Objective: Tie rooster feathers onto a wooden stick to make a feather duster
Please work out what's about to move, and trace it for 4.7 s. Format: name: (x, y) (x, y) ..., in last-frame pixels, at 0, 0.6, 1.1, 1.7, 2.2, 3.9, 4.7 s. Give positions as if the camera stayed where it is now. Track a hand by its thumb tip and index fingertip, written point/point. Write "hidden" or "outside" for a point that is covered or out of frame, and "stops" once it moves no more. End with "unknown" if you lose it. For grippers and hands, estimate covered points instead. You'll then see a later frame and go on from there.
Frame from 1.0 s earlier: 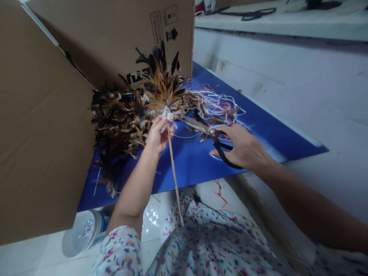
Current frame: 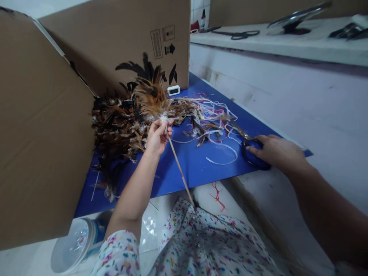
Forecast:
wooden stick with rooster feather head: (163, 119) (175, 120) (173, 120) (170, 124) (165, 123) (174, 129) (175, 135)
left hand: (167, 123)/(161, 122) (179, 127)/(167, 126) (161, 123)/(164, 125) (169, 122)/(173, 134) (163, 121)/(169, 128) (179, 139)/(178, 138) (175, 132)/(178, 136)
right hand: (248, 147)/(256, 142) (170, 120)/(176, 129) (171, 118)/(169, 125) (167, 124)/(171, 134) (171, 126)/(173, 126) (125, 125)/(124, 126) (143, 122)/(144, 125)

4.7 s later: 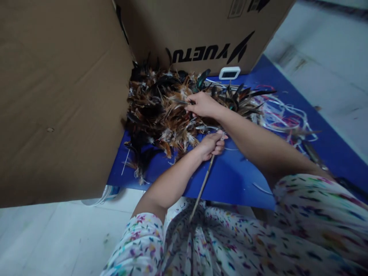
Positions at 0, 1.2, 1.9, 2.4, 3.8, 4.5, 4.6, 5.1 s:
wooden stick with rooster feather head: (222, 134) (221, 131) (219, 127) (220, 127) (227, 126) (222, 126) (223, 126) (217, 150)
small brown feather tuft: (181, 101) (189, 81) (242, 58) (240, 112) (234, 113) (227, 113) hidden hidden
left hand: (223, 131)/(226, 137) (225, 127)/(226, 136) (219, 125)/(225, 132) (218, 125)/(224, 133) (232, 128)/(229, 137) (225, 128)/(225, 136) (224, 129)/(224, 135) (231, 132)/(224, 138)
right hand: (186, 108)/(187, 111) (196, 90)/(201, 95) (233, 84)/(239, 89) (223, 126)/(229, 130) (224, 126)/(230, 133) (223, 126)/(227, 131) (227, 124)/(227, 126) (188, 115)/(191, 115)

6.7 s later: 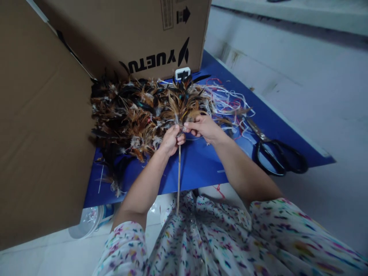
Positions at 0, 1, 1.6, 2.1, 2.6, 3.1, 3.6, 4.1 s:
wooden stick with rooster feather head: (180, 126) (182, 124) (182, 124) (183, 127) (187, 128) (188, 130) (188, 133) (188, 133)
right hand: (182, 125)/(189, 127) (179, 127)/(189, 129) (183, 124)/(189, 129) (179, 121)/(179, 120) (184, 116)/(184, 119) (184, 115)/(184, 122) (182, 116)/(183, 126) (181, 119)/(182, 128)

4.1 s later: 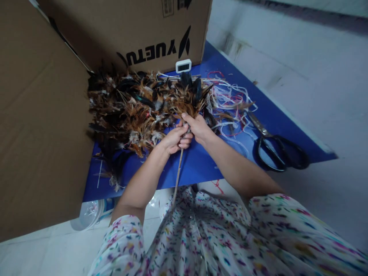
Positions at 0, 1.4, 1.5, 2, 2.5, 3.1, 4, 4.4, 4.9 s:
small brown feather tuft: hidden (146, 103) (155, 101) (186, 111) (189, 111) (187, 113) hidden hidden hidden
right hand: (181, 113)/(182, 123) (150, 115)/(152, 111) (153, 111)/(159, 108) (187, 123)/(192, 124) (189, 119)/(198, 126) (188, 122)/(191, 122) (190, 115)/(191, 109) (167, 116)/(169, 119) (148, 55)/(149, 68)

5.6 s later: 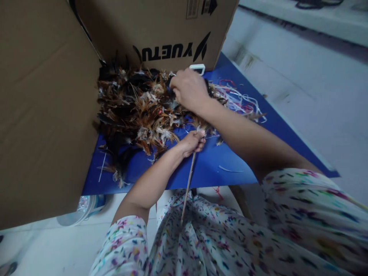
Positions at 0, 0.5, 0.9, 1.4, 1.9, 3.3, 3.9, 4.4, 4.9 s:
small brown feather tuft with white base: hidden (156, 109) (152, 98) (160, 101) (170, 107) (207, 94) (201, 126) stops
left hand: (204, 130)/(202, 136) (205, 136)/(204, 136) (205, 132)/(203, 137) (205, 132)/(203, 136) (205, 132)/(202, 137) (205, 131)/(202, 137) (208, 132)/(204, 136) (213, 133)/(204, 137) (210, 135)/(204, 139)
right hand: (174, 90)/(170, 92) (163, 111)/(160, 111) (157, 96)/(159, 95) (164, 101)/(170, 97) (168, 107)/(168, 95) (213, 92)/(205, 85) (200, 128)/(195, 130) (199, 129)/(198, 128) (200, 129)/(198, 128)

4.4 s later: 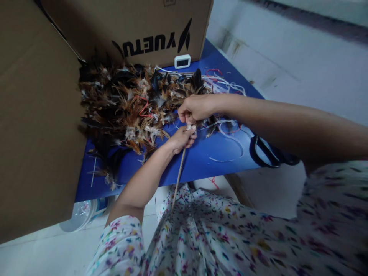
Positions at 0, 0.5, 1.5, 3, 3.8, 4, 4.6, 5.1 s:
left hand: (200, 126)/(192, 132) (198, 128)/(192, 133) (193, 121)/(187, 128) (184, 116)/(193, 122) (190, 119)/(192, 127) (191, 121)/(194, 127) (197, 122)/(188, 128) (199, 124)/(193, 128)
right hand: (186, 124)/(185, 123) (188, 124)/(185, 123) (198, 116)/(202, 122) (182, 105)/(183, 113) (180, 106)/(177, 117) unknown

